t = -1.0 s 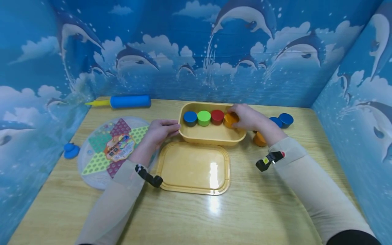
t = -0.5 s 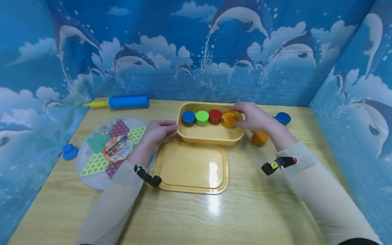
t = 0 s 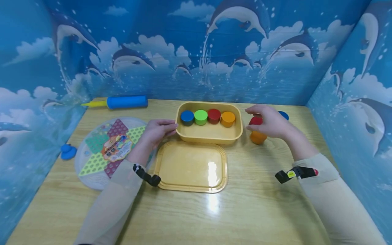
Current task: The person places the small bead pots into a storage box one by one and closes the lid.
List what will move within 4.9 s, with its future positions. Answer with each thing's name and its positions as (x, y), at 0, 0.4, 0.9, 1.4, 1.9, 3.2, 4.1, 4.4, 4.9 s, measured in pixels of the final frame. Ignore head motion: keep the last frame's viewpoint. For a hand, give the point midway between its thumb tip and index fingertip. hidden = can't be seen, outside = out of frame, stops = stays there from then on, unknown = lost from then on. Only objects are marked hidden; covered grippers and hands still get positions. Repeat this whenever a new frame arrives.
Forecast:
orange bead pot: (258, 137) (258, 137) (258, 137) (259, 136) (260, 135) (227, 122) (197, 125) (192, 127) (187, 129)
right hand: (246, 119) (257, 125) (262, 133) (258, 135) (258, 134) (226, 123) (196, 124) (190, 126) (187, 128)

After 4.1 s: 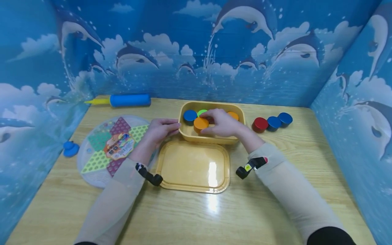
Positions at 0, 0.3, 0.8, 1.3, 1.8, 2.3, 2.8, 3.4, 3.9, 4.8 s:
orange bead pot: (201, 125) (195, 127) (191, 129) stops
blue bead pot: (285, 120) (285, 120) (285, 120) (285, 120) (285, 120) (285, 120) (285, 120) (285, 120) (287, 120) (295, 117)
right hand: (199, 124) (193, 126) (190, 128) (190, 127) (207, 122) (238, 115) (268, 108) (281, 110) (284, 116) (291, 114)

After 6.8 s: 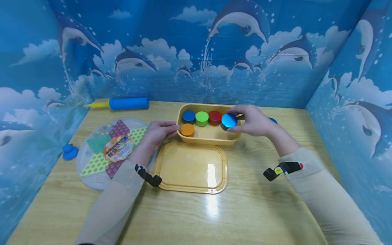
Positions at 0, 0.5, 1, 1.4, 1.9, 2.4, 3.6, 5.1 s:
blue bead pot: (228, 122) (221, 123) (214, 127) (208, 130) (203, 131) stops
right hand: (226, 122) (219, 124) (211, 127) (206, 130) (202, 131) (200, 131) (235, 121) (267, 122)

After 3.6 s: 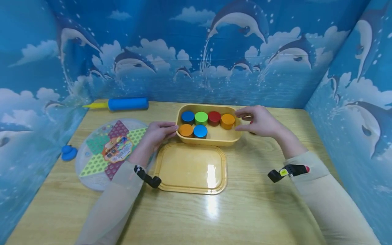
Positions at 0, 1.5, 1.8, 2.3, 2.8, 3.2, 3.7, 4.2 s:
blue bead pot: hidden (270, 124) (270, 124) (273, 119) (258, 117) (244, 118) (227, 123) (218, 130)
right hand: (234, 121) (266, 123) (267, 122) (271, 116) (255, 115) (241, 117) (223, 124) (215, 130)

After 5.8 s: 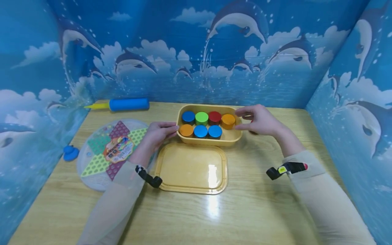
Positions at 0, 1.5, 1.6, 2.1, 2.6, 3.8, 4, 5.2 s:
red bead pot: hidden (257, 122) (256, 120) (241, 122) (231, 126) (229, 131) stops
left hand: (176, 125) (177, 125) (177, 125) (177, 125) (177, 125) (177, 125) (177, 125) (160, 139)
right hand: (235, 120) (256, 120) (255, 119) (240, 122) (230, 127) (226, 133) (226, 134) (241, 135)

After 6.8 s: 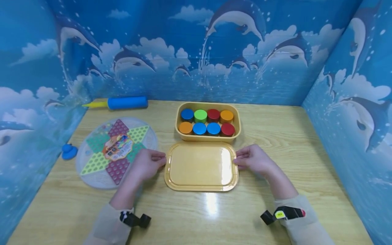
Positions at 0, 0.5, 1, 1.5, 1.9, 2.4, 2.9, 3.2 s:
yellow storage box lid: (202, 167) (201, 165) (199, 157) (203, 131) (205, 114) (210, 114) (207, 113) (211, 113)
left hand: (165, 158) (165, 156) (161, 145) (162, 121) (159, 108) (164, 120) (175, 113) (178, 116)
right hand: (232, 159) (236, 158) (237, 152) (241, 128) (248, 109) (249, 108) (246, 112) (241, 117)

